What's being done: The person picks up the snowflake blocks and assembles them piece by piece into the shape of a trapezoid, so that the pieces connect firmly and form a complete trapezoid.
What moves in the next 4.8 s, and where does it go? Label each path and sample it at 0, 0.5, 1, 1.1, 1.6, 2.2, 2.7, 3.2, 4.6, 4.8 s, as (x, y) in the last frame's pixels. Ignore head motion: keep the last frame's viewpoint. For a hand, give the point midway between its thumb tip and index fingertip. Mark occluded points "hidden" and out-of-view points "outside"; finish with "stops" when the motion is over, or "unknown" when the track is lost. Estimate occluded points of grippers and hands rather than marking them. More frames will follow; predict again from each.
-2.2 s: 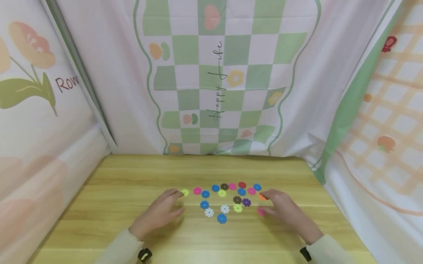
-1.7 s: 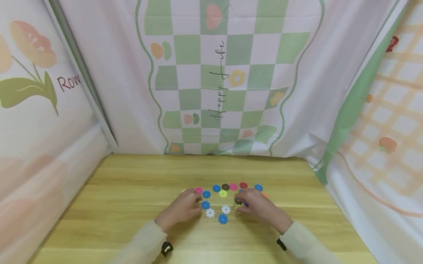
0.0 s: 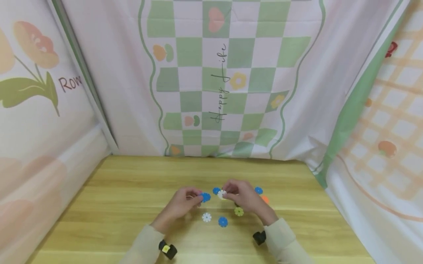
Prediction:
blue snowflake block: (205, 197) (204, 194) (205, 196) (205, 196) (207, 197) (185, 184) (165, 181) (170, 183) (194, 190) (194, 191)
white snowflake block: (222, 194) (217, 192) (214, 193) (214, 193) (213, 195) (191, 183) (171, 180) (176, 182) (200, 191) (200, 191)
yellow snowflake block: (185, 195) (185, 195) (185, 195) (185, 195) (185, 195) (185, 195) (185, 195) (187, 195) (209, 189) (209, 191)
left hand: (212, 197) (212, 195) (214, 197) (214, 197) (215, 198) (193, 186) (174, 181) (178, 183) (203, 190) (203, 191)
right hand: (231, 194) (226, 193) (224, 194) (224, 194) (223, 197) (213, 191) (195, 193) (196, 194) (220, 190) (219, 190)

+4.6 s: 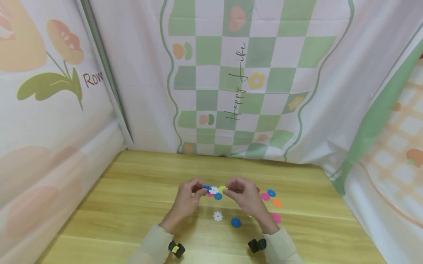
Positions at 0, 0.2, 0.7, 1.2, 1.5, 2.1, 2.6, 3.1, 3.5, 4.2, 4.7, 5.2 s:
blue snowflake block: (207, 189) (207, 190) (207, 193) (202, 189) (202, 189) (202, 188) (201, 188) (203, 189) (203, 189) (202, 196) (204, 196) (206, 200)
white snowflake block: (213, 190) (213, 190) (213, 193) (209, 189) (208, 188) (208, 188) (208, 187) (210, 188) (210, 189) (208, 196) (210, 195) (213, 199)
yellow snowflake block: (222, 189) (222, 190) (220, 193) (215, 189) (215, 188) (215, 187) (214, 186) (217, 188) (216, 188) (215, 195) (217, 194) (220, 199)
white snowflake block: (218, 216) (218, 216) (218, 216) (218, 216) (218, 216) (218, 217) (223, 201) (228, 187) (226, 189) (224, 195) (225, 194) (227, 197)
left hand: (216, 189) (216, 190) (214, 194) (210, 190) (210, 190) (210, 190) (210, 189) (211, 189) (211, 190) (210, 197) (211, 197) (224, 197)
right hand: (233, 190) (232, 191) (229, 194) (230, 194) (228, 206) (226, 218) (233, 201) (238, 187) (236, 189) (233, 195) (233, 195) (236, 198)

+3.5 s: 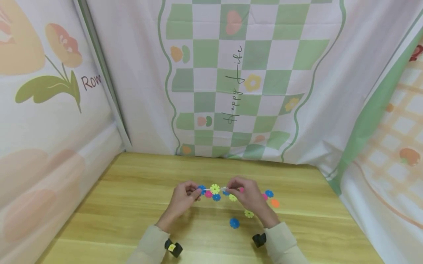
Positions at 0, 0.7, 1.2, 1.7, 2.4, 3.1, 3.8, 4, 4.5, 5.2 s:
blue snowflake block: (202, 190) (201, 197) (202, 197) (204, 201) (191, 197) (189, 195) (195, 197) (196, 198) stops
white snowflake block: (208, 190) (207, 197) (209, 196) (211, 200) (195, 195) (193, 194) (200, 196) (201, 197) stops
yellow snowflake block: (215, 189) (214, 196) (215, 195) (218, 199) (201, 194) (199, 194) (205, 196) stops
white snowflake block: (225, 189) (222, 196) (223, 194) (226, 198) (207, 192) (204, 191) (212, 194) stops
pink snowflake block: (209, 194) (209, 194) (209, 194) (209, 194) (209, 194) (211, 193) (220, 193) stops
left hand: (209, 190) (208, 198) (210, 198) (222, 197) (215, 195) (211, 194) (217, 196) stops
right hand: (234, 190) (231, 196) (231, 196) (234, 199) (225, 193) (220, 190) (230, 191) (230, 193) (230, 194) (228, 191)

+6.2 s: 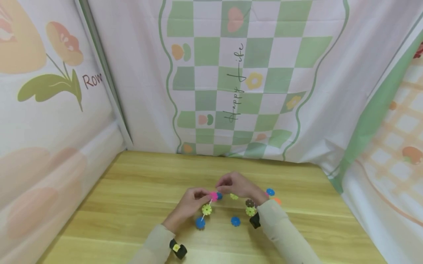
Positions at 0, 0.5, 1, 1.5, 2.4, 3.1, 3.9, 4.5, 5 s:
blue snowflake block: (200, 224) (200, 221) (199, 222) (201, 221) (204, 225) (204, 234) (208, 214) stops
white snowflake block: (204, 217) (202, 215) (202, 215) (204, 215) (206, 218) (205, 227) (209, 211) stops
yellow snowflake block: (207, 210) (205, 208) (204, 208) (206, 207) (209, 210) (207, 218) (209, 206) stops
white snowflake block: (210, 202) (207, 201) (207, 200) (209, 199) (212, 202) (208, 211) hidden hidden hidden
blue snowflake block: (235, 221) (235, 221) (235, 221) (235, 221) (235, 221) (235, 221) (236, 221) (227, 188) (221, 189)
right hand: (226, 189) (227, 197) (228, 195) (231, 190) (230, 193) (230, 202) (243, 222) (235, 186) (231, 189)

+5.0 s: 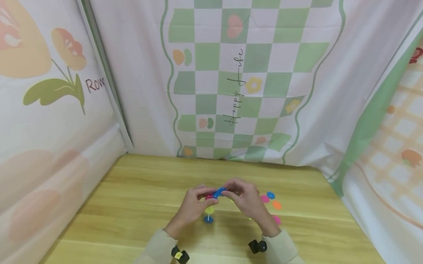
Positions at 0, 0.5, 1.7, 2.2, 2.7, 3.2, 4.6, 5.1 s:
blue snowflake block: (228, 194) (228, 194) (228, 194) (230, 195) (233, 186) (229, 185) (223, 187) (220, 185)
right hand: (231, 191) (230, 193) (235, 193) (237, 192) (239, 183) (237, 182) (232, 182) (230, 181)

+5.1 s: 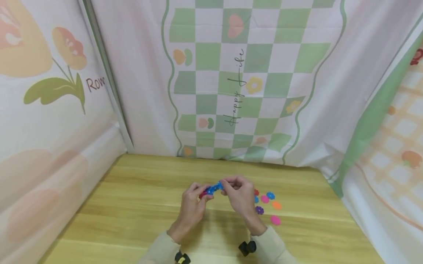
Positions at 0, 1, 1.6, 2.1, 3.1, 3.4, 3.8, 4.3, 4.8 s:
blue snowflake block: hidden (211, 218) (219, 237) (219, 240) (220, 242) stops
pink snowflake block: (203, 194) (209, 198) (209, 210) (207, 211) stops
blue snowflake block: (215, 188) (220, 190) (215, 196) (212, 200) stops
blue snowflake block: (221, 185) (224, 187) (214, 191) (212, 191) (211, 192) (211, 192) (212, 192) (211, 192) hidden
brown snowflake block: (237, 193) (237, 193) (237, 193) (237, 193) (229, 189) (222, 183) (217, 184) (214, 186) (214, 188)
right hand: (230, 181) (233, 182) (226, 183) (243, 188) (239, 188) (231, 181) (226, 181) (222, 183) (225, 182)

